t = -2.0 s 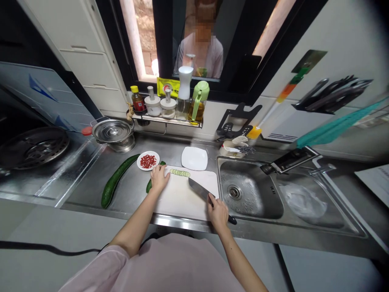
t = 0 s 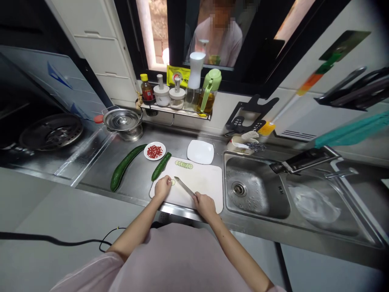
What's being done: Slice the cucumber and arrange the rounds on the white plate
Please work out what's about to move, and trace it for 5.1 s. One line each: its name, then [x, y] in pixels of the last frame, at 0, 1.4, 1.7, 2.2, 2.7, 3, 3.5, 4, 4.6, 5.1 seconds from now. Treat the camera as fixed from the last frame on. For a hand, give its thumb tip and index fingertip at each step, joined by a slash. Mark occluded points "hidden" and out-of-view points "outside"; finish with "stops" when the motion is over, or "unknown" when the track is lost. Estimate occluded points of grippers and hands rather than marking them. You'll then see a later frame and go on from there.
black-handled kitchen knife: [191, 193] [188, 194] [188, 194] [187, 193] [191, 198] [193, 198] [199, 196] [199, 195] [204, 193] [213, 198]
left hand: [170, 182]/[171, 181] [169, 182]/[170, 180] [169, 182]/[170, 180] [169, 182]/[170, 180] [170, 182]/[171, 181] [170, 182]/[171, 181] [172, 181]/[171, 181] [167, 183]/[168, 181] [175, 177]/[176, 174] [190, 166]/[192, 165]
right hand: [194, 196]/[196, 198] [191, 196]/[193, 198] [193, 197]/[192, 198] [195, 199]/[191, 198] [200, 203]/[196, 202] [198, 201]/[197, 204] [202, 198]/[203, 201] [202, 198]/[203, 201] [207, 197]/[206, 200] [217, 202]/[215, 205]

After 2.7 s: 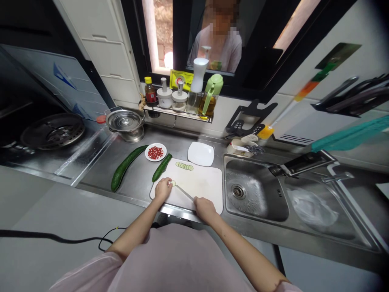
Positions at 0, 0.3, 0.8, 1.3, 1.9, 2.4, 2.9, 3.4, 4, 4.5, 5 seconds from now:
black-handled kitchen knife: [191, 199] [194, 199] [200, 197] [199, 196] [204, 195] [213, 199] [212, 197] [198, 199] [191, 198] stops
round cucumber slice: hidden hidden hidden hidden hidden hidden [192, 170] [177, 185] stops
left hand: [171, 183]/[171, 182] [170, 183]/[171, 182] [173, 182]/[172, 182] [168, 184]/[169, 182] [175, 178]/[177, 175] [191, 167]/[192, 167] [189, 169]/[191, 169] [175, 182]/[176, 182] [172, 181]/[175, 181] stops
right hand: [200, 205]/[196, 203] [198, 202]/[198, 205] [203, 199]/[203, 202] [202, 199]/[203, 202] [207, 198]/[207, 201] [217, 204]/[216, 206] [216, 202]/[215, 204] [203, 202]/[202, 205] [195, 201]/[196, 203] stops

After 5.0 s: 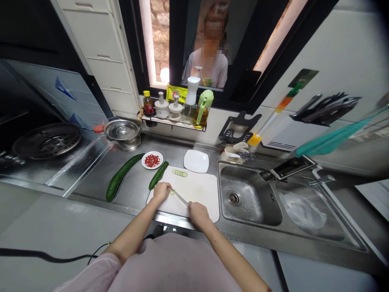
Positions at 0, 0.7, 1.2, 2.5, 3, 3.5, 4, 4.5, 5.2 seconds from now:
black-handled kitchen knife: [186, 203] [187, 205] [190, 207] [196, 201] stops
round cucumber slice: [172, 191] [172, 192] [172, 192] [173, 192] [167, 195] [162, 194] hidden hidden hidden
left hand: [168, 188]/[171, 189] [168, 188]/[171, 188] [170, 189]/[171, 189] [171, 190]/[171, 190] [166, 194]/[167, 195] [159, 193]/[159, 192] [166, 188]/[167, 186] [184, 174]/[184, 171] [184, 176]/[184, 176]
right hand: [193, 208]/[190, 208] [193, 208]/[191, 209] [196, 213]/[195, 213] [200, 206]/[201, 208] stops

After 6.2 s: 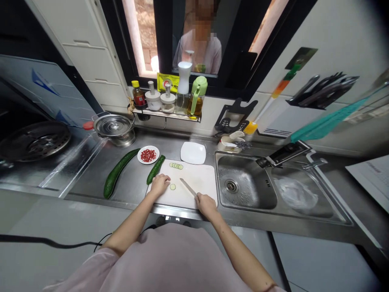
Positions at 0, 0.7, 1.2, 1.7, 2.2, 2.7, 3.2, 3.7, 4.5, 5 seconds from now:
black-handled kitchen knife: [193, 193] [187, 198] [187, 197] [187, 197] [187, 197] [188, 197] [191, 200] [192, 201] [194, 192] [194, 191]
right hand: [197, 197]/[198, 199] [192, 201]/[193, 202] [192, 200]/[192, 202] [193, 200]/[192, 201] [194, 201]/[192, 201] [195, 202]/[193, 202] [197, 204]/[196, 204] [198, 206]/[198, 206] [198, 196]/[199, 198] [198, 195]/[199, 198]

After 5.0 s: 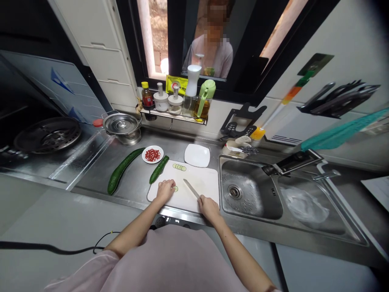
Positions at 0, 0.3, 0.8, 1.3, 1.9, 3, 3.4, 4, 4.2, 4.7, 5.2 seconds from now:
black-handled kitchen knife: [196, 194] [196, 194] [196, 194] [196, 194] [197, 195] [197, 194] [197, 194] [196, 194] [195, 193] [195, 195] [187, 198]
round cucumber slice: [176, 189] [168, 187] [162, 188] [162, 187] hidden hidden hidden hidden hidden hidden hidden
round cucumber slice: hidden hidden hidden hidden [184, 168] [184, 169] [176, 178] [172, 186] stops
left hand: [173, 188]/[175, 187] [165, 186]/[166, 185] [159, 186]/[160, 186] [160, 185]/[162, 185] [179, 169]/[181, 167] [182, 168]/[184, 169] [175, 177]/[175, 176] [170, 184]/[171, 184] stops
right hand: [200, 199]/[201, 201] [199, 198]/[201, 201] [199, 198]/[200, 201] [200, 198]/[201, 201] [200, 199]/[201, 201] [201, 199]/[201, 201] [200, 199]/[201, 201] [200, 199]/[200, 201] [199, 199]/[201, 201] [198, 200]/[199, 201] [191, 200]/[192, 203]

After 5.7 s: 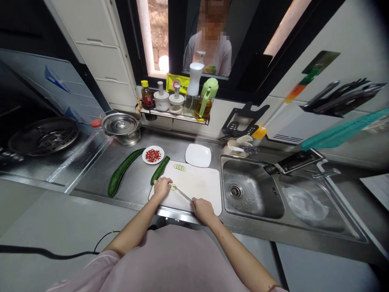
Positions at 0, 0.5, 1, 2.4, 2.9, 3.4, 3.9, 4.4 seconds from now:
black-handled kitchen knife: [188, 199] [188, 199] [188, 198] [195, 200] [200, 197] stops
round cucumber slice: [173, 187] [173, 187] [173, 188] [174, 187] [175, 187] [164, 187] [163, 188] hidden
left hand: [169, 184]/[172, 183] [170, 184]/[173, 184] [170, 184]/[173, 184] [173, 186]/[173, 184] [171, 185]/[173, 186] [162, 187]/[161, 186] [160, 189]/[160, 188] [170, 180]/[170, 180]
right hand: [193, 202]/[194, 204] [193, 203]/[193, 204] [196, 203]/[192, 203] [199, 203]/[199, 206] [202, 200]/[203, 202] stops

